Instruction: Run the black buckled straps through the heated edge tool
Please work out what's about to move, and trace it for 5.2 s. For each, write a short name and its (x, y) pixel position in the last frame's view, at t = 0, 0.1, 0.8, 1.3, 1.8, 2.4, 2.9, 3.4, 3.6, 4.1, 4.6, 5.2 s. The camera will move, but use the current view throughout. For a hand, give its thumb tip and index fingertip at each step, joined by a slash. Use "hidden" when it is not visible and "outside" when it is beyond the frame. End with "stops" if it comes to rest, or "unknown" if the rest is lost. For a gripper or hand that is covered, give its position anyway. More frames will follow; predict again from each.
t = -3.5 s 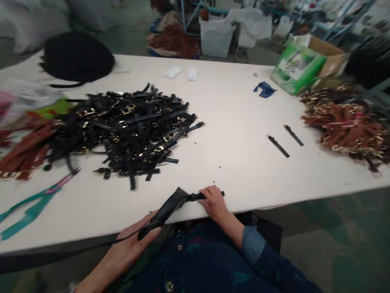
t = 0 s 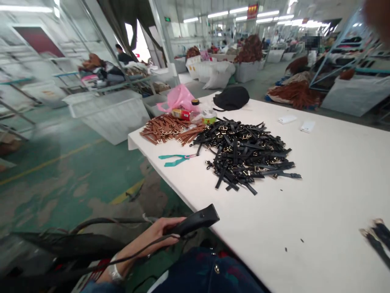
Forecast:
black corded handheld edge tool: (194, 221) (188, 218) (186, 203) (180, 194) (187, 190) (210, 199) (217, 204) (215, 205) stops
black strap with gold buckle: hidden hidden hidden (218, 180) (226, 191) (239, 215) (243, 220) (243, 221) (243, 221) (242, 221) (244, 222) (246, 223)
left hand: (180, 238)/(188, 220) (172, 237)/(180, 219) (173, 216)/(184, 205) (170, 204)/(177, 194) (177, 199)/(184, 192) (202, 207)/(208, 197) (212, 212)/(216, 202) (210, 214)/(214, 204) stops

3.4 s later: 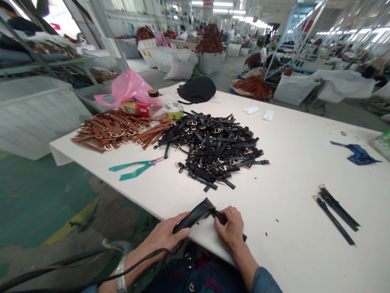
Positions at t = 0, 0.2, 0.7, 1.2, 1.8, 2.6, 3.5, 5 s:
black corded handheld edge tool: (194, 216) (194, 216) (195, 216) (194, 217) (195, 219) (193, 221) (195, 225) (204, 219)
left hand: (189, 230)/(193, 215) (189, 230)/(194, 215) (188, 230)/(194, 215) (189, 231)/(193, 216) (190, 233)/(194, 217) (187, 236)/(192, 217) (189, 241)/(194, 223) (198, 237)/(200, 216)
right hand: (219, 218)/(220, 217) (219, 218)/(219, 215) (220, 220)/(219, 216) (219, 218)/(219, 214) (222, 220)/(220, 215) (228, 220)/(225, 220) (222, 219)/(220, 222) (221, 221)/(221, 217)

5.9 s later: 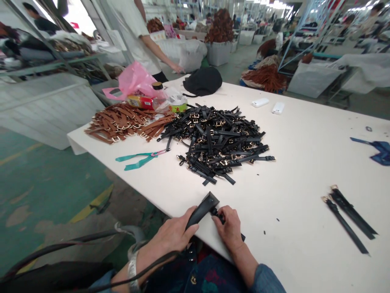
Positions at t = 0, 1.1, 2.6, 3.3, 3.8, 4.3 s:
black corded handheld edge tool: (202, 210) (195, 211) (196, 209) (187, 214) (191, 209) hidden
left hand: (195, 225)/(197, 209) (188, 223)/(193, 208) (189, 222)/(194, 209) (179, 227)/(187, 212) (183, 217)/(192, 206) unknown
right hand: (216, 217)/(219, 218) (215, 216)/(215, 212) (215, 214)/(215, 212) (217, 208)/(214, 212) (216, 204)/(215, 208) (220, 218)/(219, 210)

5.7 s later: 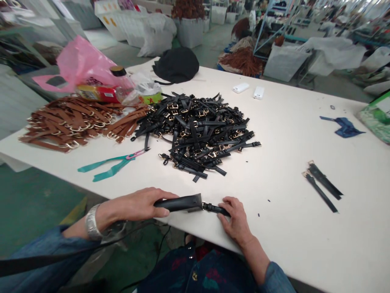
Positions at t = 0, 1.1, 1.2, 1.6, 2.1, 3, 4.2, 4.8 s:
black corded handheld edge tool: (180, 203) (202, 206) (208, 207) (192, 205) (204, 208) (183, 203) (179, 217) (183, 218)
black strap with gold buckle: (221, 211) (231, 211) (231, 212) (229, 211) (230, 210) (216, 210) (217, 221) (220, 223)
left hand: (168, 214)/(179, 201) (195, 214)/(200, 205) (199, 214)/(202, 206) (180, 211)/(188, 204) (195, 216)/(202, 206) (175, 213)/(182, 202) (172, 230)/(181, 215) (176, 234)/(185, 218)
right hand: (220, 215)/(217, 206) (223, 216)/(220, 209) (223, 216)/(220, 209) (223, 215)/(220, 209) (223, 215)/(220, 208) (220, 213)/(217, 208) (221, 226)/(214, 225) (223, 227)/(221, 218)

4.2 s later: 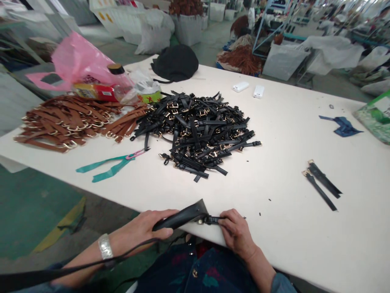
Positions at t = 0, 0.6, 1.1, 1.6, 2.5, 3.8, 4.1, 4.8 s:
black corded handheld edge tool: (182, 217) (186, 218) (191, 223) (181, 226) (183, 224) (168, 206) (160, 207) (189, 211)
black strap with gold buckle: (221, 221) (223, 222) (224, 224) (224, 220) (222, 221) (319, 184) stops
left hand: (176, 231)/(184, 215) (180, 235)/(188, 218) (183, 241)/(190, 220) (173, 245)/(182, 223) (174, 241)/(184, 221) (159, 225)/(167, 203) (151, 226)/(159, 203) (184, 225)/(190, 208)
right hand: (224, 225)/(217, 225) (225, 226)/(223, 217) (224, 226)/(223, 219) (214, 224)/(214, 217) (210, 224)/(213, 219) unknown

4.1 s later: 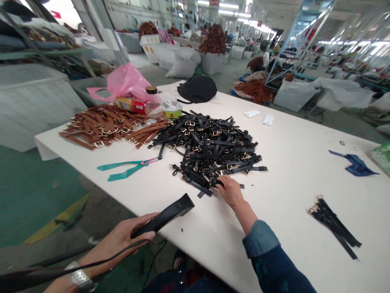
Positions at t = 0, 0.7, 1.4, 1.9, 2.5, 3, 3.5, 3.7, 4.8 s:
black corded handheld edge tool: (166, 216) (191, 226) (198, 224) (198, 225) (191, 234) (192, 229) (192, 231) (192, 230) (191, 237)
left hand: (156, 233)/(165, 212) (185, 239)/(192, 224) (192, 239)/(196, 226) (193, 239)/(197, 227) (188, 248)/(193, 233) (188, 244)/(193, 229) (188, 246)/(194, 231) (188, 246)/(193, 231) (186, 252)/(191, 237)

